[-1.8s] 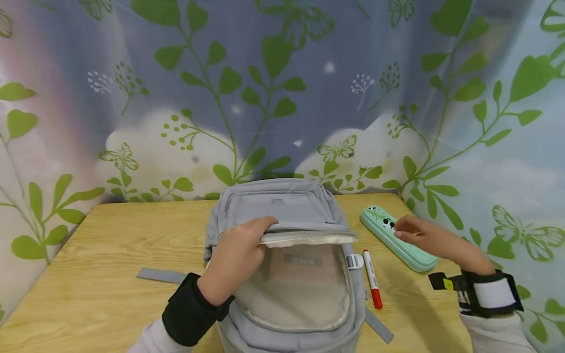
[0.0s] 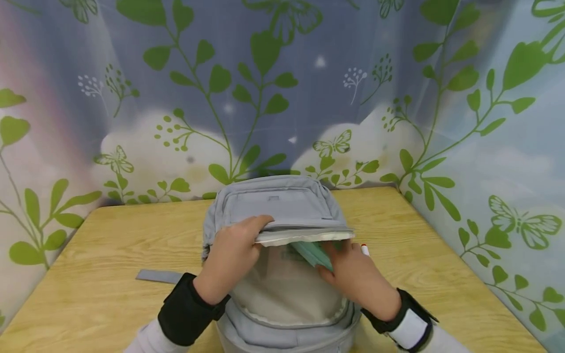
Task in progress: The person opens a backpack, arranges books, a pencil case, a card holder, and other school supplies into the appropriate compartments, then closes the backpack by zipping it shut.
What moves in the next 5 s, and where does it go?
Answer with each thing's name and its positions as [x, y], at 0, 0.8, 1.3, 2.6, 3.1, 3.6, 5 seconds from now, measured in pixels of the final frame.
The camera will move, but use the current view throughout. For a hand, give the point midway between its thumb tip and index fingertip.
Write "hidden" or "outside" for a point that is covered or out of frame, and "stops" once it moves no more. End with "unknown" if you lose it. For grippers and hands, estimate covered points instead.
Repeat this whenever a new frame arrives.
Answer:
mint green panda pencil case: [312, 253] [296, 258] hidden hidden hidden hidden hidden
left hand: [264, 225] [265, 234] [268, 295] [222, 319] [258, 345] [241, 338] [262, 320]
right hand: [316, 248] [289, 259] [288, 273] [268, 248] [269, 249] [256, 322] [265, 338]

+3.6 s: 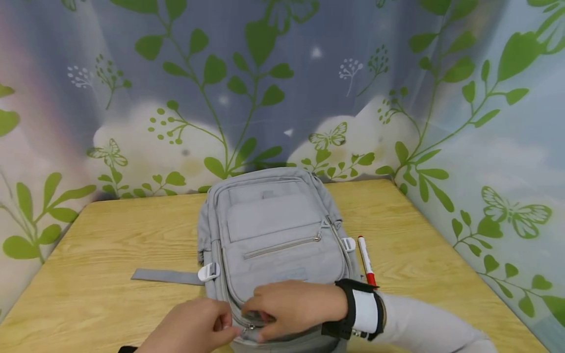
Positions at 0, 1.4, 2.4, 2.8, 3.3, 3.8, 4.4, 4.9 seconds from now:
left hand: [236, 328] [258, 311] [258, 318] [255, 326] [256, 327] [261, 256] [295, 221] unknown
right hand: [252, 313] [261, 328] [345, 305] [353, 274] [337, 228] [325, 231] [333, 239] [345, 281]

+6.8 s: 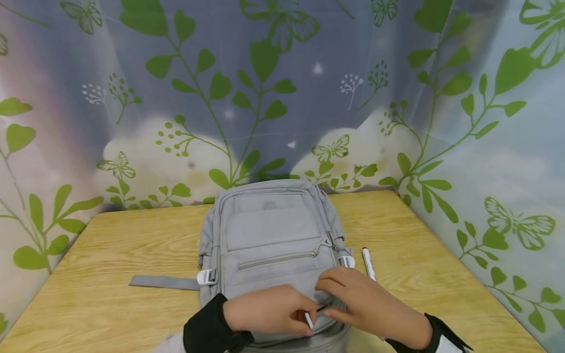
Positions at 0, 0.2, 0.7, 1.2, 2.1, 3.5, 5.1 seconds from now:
white marker with red cap: [369, 268] [369, 268] [369, 268] [369, 268] [369, 268] [369, 268] [269, 248]
left hand: [311, 324] [312, 329] [300, 317] [266, 317] [214, 247] [252, 246] [256, 229]
right hand: [317, 299] [314, 304] [312, 292] [313, 293] [319, 293] [356, 250] [288, 258]

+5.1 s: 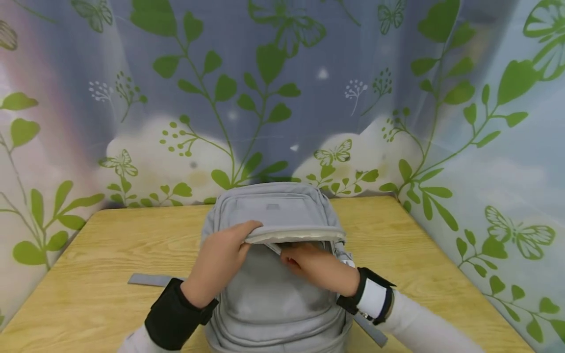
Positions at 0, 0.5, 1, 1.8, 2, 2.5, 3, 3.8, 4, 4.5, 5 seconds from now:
left hand: [259, 231] [260, 226] [254, 232] [226, 260] [221, 253] [217, 258] [214, 293] [248, 332] [251, 332] [261, 329] [251, 311]

